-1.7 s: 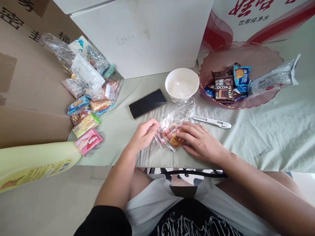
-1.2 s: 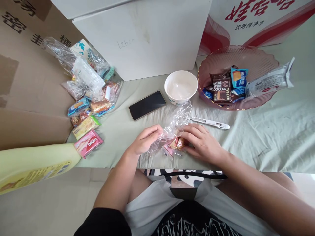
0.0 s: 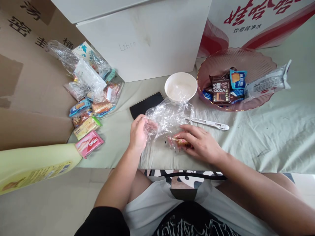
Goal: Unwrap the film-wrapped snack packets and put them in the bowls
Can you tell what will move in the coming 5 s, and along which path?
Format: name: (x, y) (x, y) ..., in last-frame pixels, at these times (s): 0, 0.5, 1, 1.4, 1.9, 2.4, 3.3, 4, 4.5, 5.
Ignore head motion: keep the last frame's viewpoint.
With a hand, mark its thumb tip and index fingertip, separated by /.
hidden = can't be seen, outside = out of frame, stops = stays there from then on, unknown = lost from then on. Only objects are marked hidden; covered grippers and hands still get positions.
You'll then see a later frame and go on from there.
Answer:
orange snack packets: (179, 142) (179, 143) (185, 143) (199, 128) (234, 76) (235, 83) stops
clear plastic film: (166, 119) (166, 119) (151, 121) (146, 120) (149, 122) (162, 148) (176, 125) (177, 122) (174, 127) (176, 126)
left hand: (148, 116)/(147, 123) (149, 115)/(147, 123) (138, 116)/(139, 123) (138, 116)/(139, 124) (140, 117)/(140, 124) (164, 133)/(163, 139) (139, 119)/(144, 118) (146, 120)/(147, 122) (143, 116)/(143, 122) (149, 124)/(146, 117)
right hand: (184, 142)/(176, 138) (183, 146)/(176, 137) (186, 146)/(180, 139) (187, 135)/(193, 129) (226, 81)/(246, 50) (176, 157)/(174, 123) (212, 123)/(220, 125) (210, 121)/(218, 121) (203, 120)/(207, 119) (208, 120)/(213, 114)

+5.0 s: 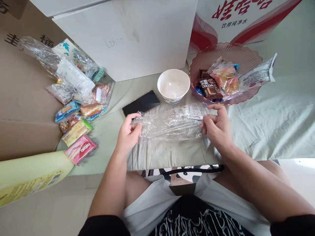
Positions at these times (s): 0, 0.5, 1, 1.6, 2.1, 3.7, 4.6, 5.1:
clear plastic film: (171, 124) (171, 124) (172, 130) (169, 188) (163, 154) (175, 146) (175, 140) (174, 141)
left hand: (144, 124)/(141, 117) (146, 126)/(144, 117) (149, 130)/(149, 119) (152, 176)/(160, 170) (162, 145)/(164, 132) (166, 136)/(167, 140) (173, 135)/(170, 128) (171, 134)/(170, 134)
right hand: (202, 116)/(207, 110) (196, 122)/(200, 111) (196, 123)/(197, 114) (199, 128)/(197, 127) (171, 164)/(165, 156) (180, 135)/(179, 125) (180, 135)/(181, 137) (181, 136)/(181, 137)

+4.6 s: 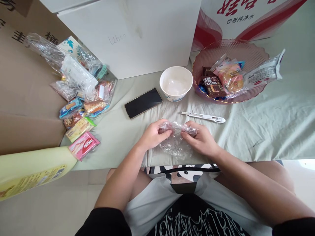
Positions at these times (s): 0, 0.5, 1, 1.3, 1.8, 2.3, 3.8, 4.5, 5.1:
clear plastic film: (177, 138) (175, 139) (175, 140) (175, 139) (175, 142) (175, 141) (174, 138) (176, 123) (155, 100)
left hand: (174, 132)/(171, 126) (173, 131)/(172, 131) (173, 131)/(171, 133) (172, 131)/(171, 133) (172, 131)/(171, 134) (173, 131)/(171, 135) (164, 132)/(164, 131) (172, 129)/(171, 124) (150, 103)/(145, 101)
right hand: (182, 133)/(183, 135) (182, 133)/(182, 135) (182, 135)/(181, 135) (182, 135)/(180, 135) (181, 135)/(180, 135) (180, 136)/(179, 137) (184, 133)/(184, 132) (187, 133)/(187, 133) (192, 125)/(184, 125)

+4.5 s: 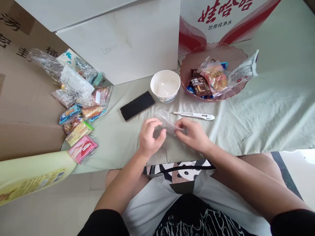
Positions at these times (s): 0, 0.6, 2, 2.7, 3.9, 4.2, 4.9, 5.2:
clear plastic film: (166, 123) (145, 102) (164, 86) stops
white utility knife: (195, 115) (195, 115) (161, 124) (63, 74) (169, 141) (176, 131) (170, 123) (166, 127)
white snack packets: (77, 83) (77, 83) (77, 83) (65, 78) (159, 127) (160, 122) (157, 119) (159, 122)
clear plastic film: (62, 71) (62, 71) (62, 71) (55, 65) (162, 138) (167, 132) (159, 120) (160, 121)
left hand: (163, 129)/(161, 124) (140, 105)/(136, 103) (104, 121)/(105, 128) (86, 120)/(90, 130) (159, 122)/(158, 119) (158, 121)/(161, 116) (157, 121)/(152, 117) (159, 126)/(155, 123)
right hand: (177, 131)/(178, 131) (180, 123)/(174, 124) (150, 132)/(161, 135) (81, 89)/(82, 89) (167, 142)/(163, 143) (170, 135)/(171, 137) (168, 129)/(168, 126) (165, 128)/(173, 131)

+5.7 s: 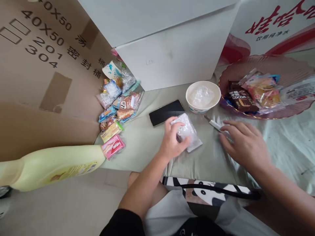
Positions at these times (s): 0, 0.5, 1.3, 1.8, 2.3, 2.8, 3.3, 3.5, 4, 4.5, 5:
white utility knife: (218, 127) (236, 128) stops
white snack packets: (187, 132) (192, 141) (193, 144) (193, 136) (217, 133) (204, 130) (207, 130) (264, 111) (272, 86) stops
clear plastic film: (188, 134) (180, 134) (196, 139) (197, 161) (173, 135) (175, 145) (179, 136) (178, 130) (198, 147) (208, 142) (215, 137)
left hand: (187, 136)/(180, 126) (167, 124)/(165, 121) (187, 135)/(180, 143) (155, 143)/(182, 148) (124, 127)/(138, 132) (130, 147)/(149, 148) (143, 123)/(146, 133) (145, 117)/(146, 127) (161, 127)/(162, 137) (175, 126)/(169, 113) (192, 137)/(182, 117)
right hand: (222, 134)/(222, 133) (214, 144)/(208, 145) (203, 149)/(201, 143) (201, 144)/(192, 139) (236, 139)/(219, 133) (213, 132)/(201, 128) (210, 142)/(199, 135) (252, 126)/(248, 117) (210, 152)/(210, 122) (229, 130)/(226, 146) (218, 131)/(220, 137)

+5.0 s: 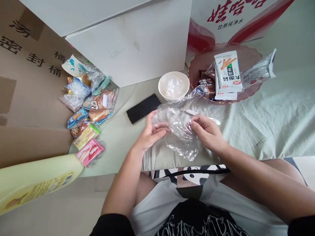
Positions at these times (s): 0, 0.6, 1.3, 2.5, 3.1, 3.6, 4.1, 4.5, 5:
clear plastic film: (180, 128) (181, 131) (179, 134) (174, 130) (174, 129) (175, 132) stops
left hand: (166, 131)/(158, 112) (161, 125)/(155, 115) (162, 125)/(159, 125) (151, 121)/(150, 123) (150, 121)/(148, 122) (152, 121)/(150, 123) (155, 123)/(153, 125) (156, 122)/(154, 125) (155, 122)/(152, 123)
right hand: (188, 122)/(191, 127) (189, 124)/(191, 124) (188, 127)/(189, 130) (190, 130)/(188, 123) (190, 130)/(188, 122) (187, 128)/(192, 137) (187, 129)/(190, 135) (187, 130)/(188, 134) (188, 130)/(186, 123)

